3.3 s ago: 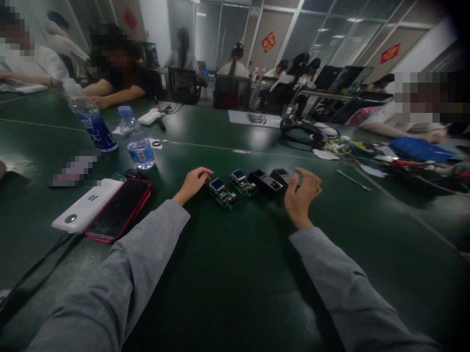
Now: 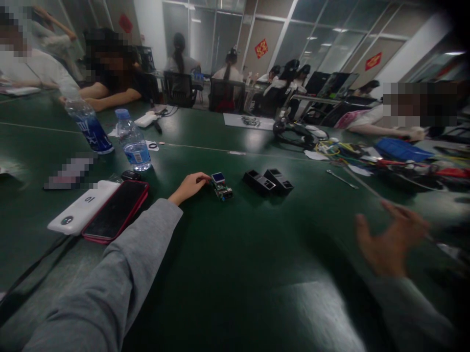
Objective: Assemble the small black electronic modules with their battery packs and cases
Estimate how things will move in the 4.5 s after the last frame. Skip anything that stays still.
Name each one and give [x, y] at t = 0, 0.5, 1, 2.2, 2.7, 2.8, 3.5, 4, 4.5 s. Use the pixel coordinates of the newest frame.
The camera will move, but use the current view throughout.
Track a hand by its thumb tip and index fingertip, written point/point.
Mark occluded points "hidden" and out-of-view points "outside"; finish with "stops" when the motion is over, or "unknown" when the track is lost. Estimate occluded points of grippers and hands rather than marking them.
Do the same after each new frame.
green circuit board module with small screen: [221, 186] [221, 186] [221, 186] [221, 186] [221, 186] [221, 186] [219, 185] [219, 189] [237, 193]
black plastic module case: [259, 183] [254, 183] [257, 182] hidden hidden hidden [218, 168] stops
right hand: [353, 212]/[374, 197] [254, 193]/[258, 177] [257, 191]/[260, 179] unknown

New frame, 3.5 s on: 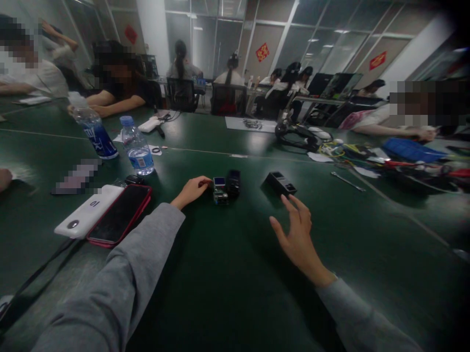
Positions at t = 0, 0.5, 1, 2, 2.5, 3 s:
green circuit board module with small screen: [220, 190] [217, 194] [235, 200] hidden hidden hidden
right hand: [270, 218]/[281, 195] [220, 224]/[217, 201] [233, 208]/[237, 189] unknown

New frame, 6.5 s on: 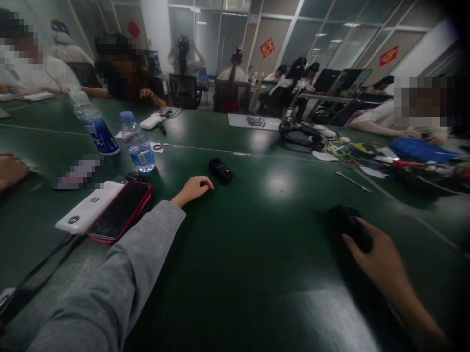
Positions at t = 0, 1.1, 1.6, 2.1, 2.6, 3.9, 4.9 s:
black plastic module case: [350, 227] [226, 197] [229, 195] [256, 183] [261, 178] [248, 182] [275, 179]
left hand: [206, 187]/[211, 188] [205, 186]/[210, 187] [206, 187]/[211, 187] [204, 185]/[210, 185] [233, 180]/[235, 175] [202, 178]/[203, 171] [202, 178]/[203, 172]
right hand: [348, 233]/[357, 218] [227, 212]/[226, 189] [233, 207]/[232, 187] [258, 191]/[261, 177] [261, 187]/[266, 173] [246, 193]/[252, 177] [273, 188]/[283, 177]

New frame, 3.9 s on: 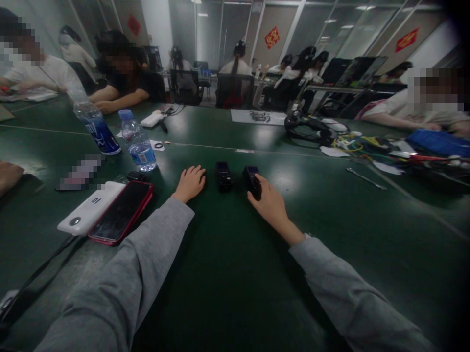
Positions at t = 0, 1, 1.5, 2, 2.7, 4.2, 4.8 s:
black plastic module case: [224, 176] [224, 176] [224, 176] [224, 176] [224, 175] [234, 169] [236, 172]
black plastic module case: [253, 181] [281, 177] stops
right hand: [250, 192]/[257, 175] [278, 186]/[290, 174] [277, 180]/[287, 166] [224, 183]/[226, 166] [220, 186]/[228, 177] [234, 179]/[233, 168] [237, 178]/[238, 168]

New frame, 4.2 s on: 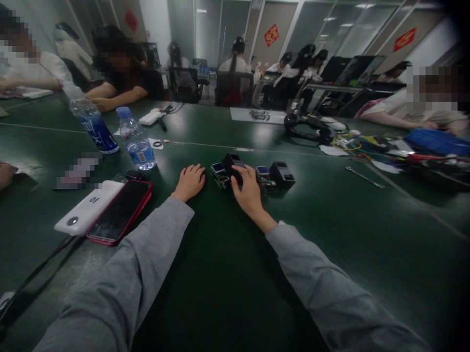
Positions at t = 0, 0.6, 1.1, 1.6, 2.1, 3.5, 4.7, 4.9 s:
right hand: [234, 178]/[233, 167] [237, 177]/[238, 166] [235, 181]/[233, 173] [232, 182]/[232, 174] [232, 182]/[233, 173] [232, 182]/[230, 177] stops

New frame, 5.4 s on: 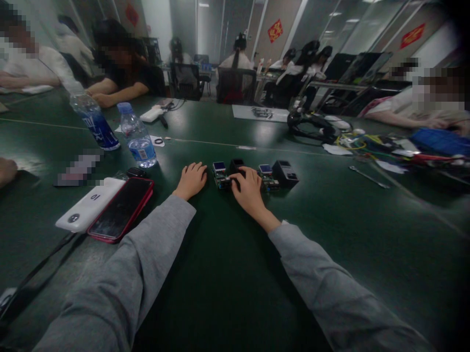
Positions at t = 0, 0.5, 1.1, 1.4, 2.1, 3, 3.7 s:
black plastic module case: [238, 170] [238, 170] [238, 170] [237, 171] [237, 170] [238, 171] [247, 173]
right hand: [234, 182]/[231, 178] [234, 182]/[231, 178] [235, 182]/[231, 178] [234, 182]/[231, 178] [234, 182]/[231, 178] [238, 182]/[234, 178] [335, 191]/[327, 185]

